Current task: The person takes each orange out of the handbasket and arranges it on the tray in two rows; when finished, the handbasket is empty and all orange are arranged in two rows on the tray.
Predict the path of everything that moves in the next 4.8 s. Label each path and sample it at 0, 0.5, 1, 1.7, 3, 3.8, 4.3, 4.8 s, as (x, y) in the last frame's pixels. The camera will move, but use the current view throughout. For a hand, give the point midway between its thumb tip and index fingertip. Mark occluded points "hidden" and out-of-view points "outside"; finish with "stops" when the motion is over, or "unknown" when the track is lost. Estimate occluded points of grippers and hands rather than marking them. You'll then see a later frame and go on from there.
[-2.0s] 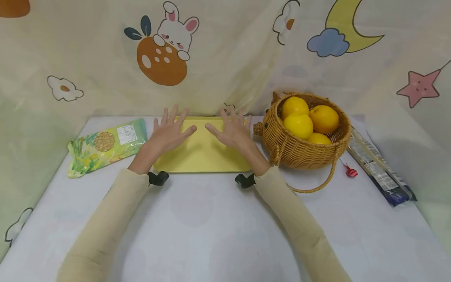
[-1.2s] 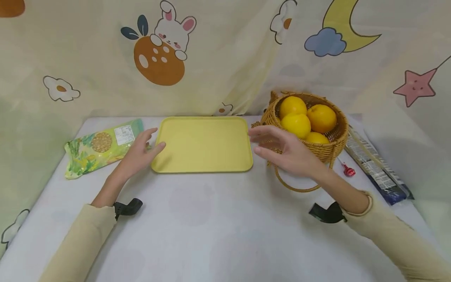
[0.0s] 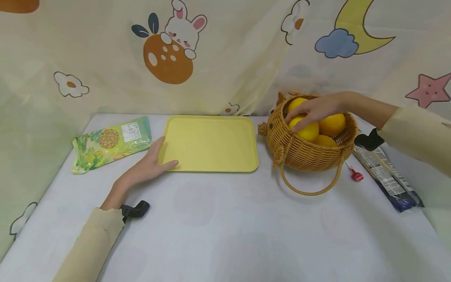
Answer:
yellow orange: (304, 128) (306, 126) (307, 104) (239, 83) (176, 114) (173, 117) stops
right hand: (291, 126) (293, 128) (296, 96) (233, 71) (167, 105) (166, 109) stops

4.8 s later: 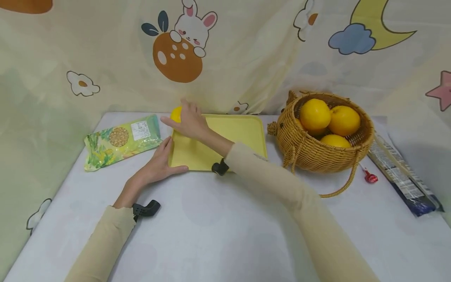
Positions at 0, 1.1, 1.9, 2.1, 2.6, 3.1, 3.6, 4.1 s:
right hand: (173, 110) (272, 134) (335, 55) (331, 73) (316, 98) (303, 114) stops

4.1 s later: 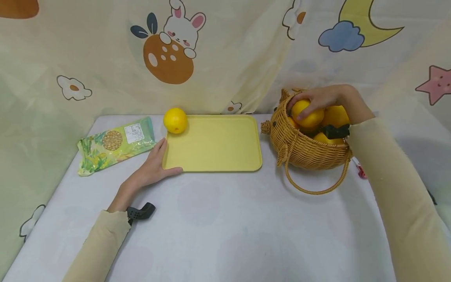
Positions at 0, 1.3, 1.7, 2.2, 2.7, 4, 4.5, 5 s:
orange: (308, 114) (250, 72) (202, 92) (197, 112) (198, 116) stops
right hand: (295, 114) (241, 58) (192, 82) (189, 103) (191, 107) (192, 110) (247, 134) (261, 126)

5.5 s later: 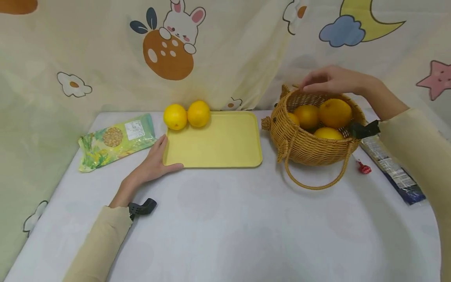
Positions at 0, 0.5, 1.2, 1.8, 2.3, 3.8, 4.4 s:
right hand: (304, 89) (311, 99) (306, 107) (308, 113) (320, 114) (326, 113) (325, 114)

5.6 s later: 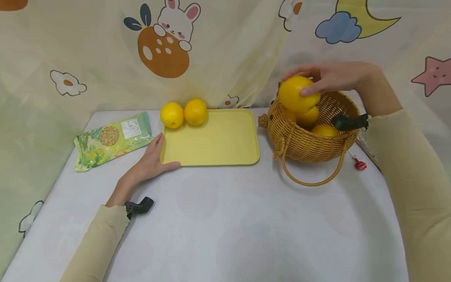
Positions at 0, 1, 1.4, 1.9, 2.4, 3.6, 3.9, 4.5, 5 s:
orange: (299, 94) (211, 96) (213, 96) (214, 97) (213, 99) (217, 100) (218, 100) (219, 102) (220, 107)
right hand: (293, 88) (207, 86) (211, 85) (212, 87) (213, 82) (214, 86) (216, 86) (215, 90) (215, 95)

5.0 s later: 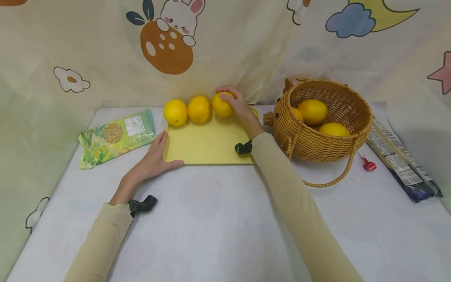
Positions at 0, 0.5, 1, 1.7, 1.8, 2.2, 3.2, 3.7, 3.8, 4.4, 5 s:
orange: (224, 104) (221, 106) (221, 112) (221, 117) stops
orange: (312, 111) (312, 111) (312, 111) (312, 111) (312, 111) (312, 111) (312, 111) (316, 116) (317, 116) (317, 115) (318, 80)
right hand: (220, 92) (217, 94) (215, 99) (205, 91) (212, 98) (288, 92) (306, 98) (306, 111) (306, 112) (306, 111) (321, 70)

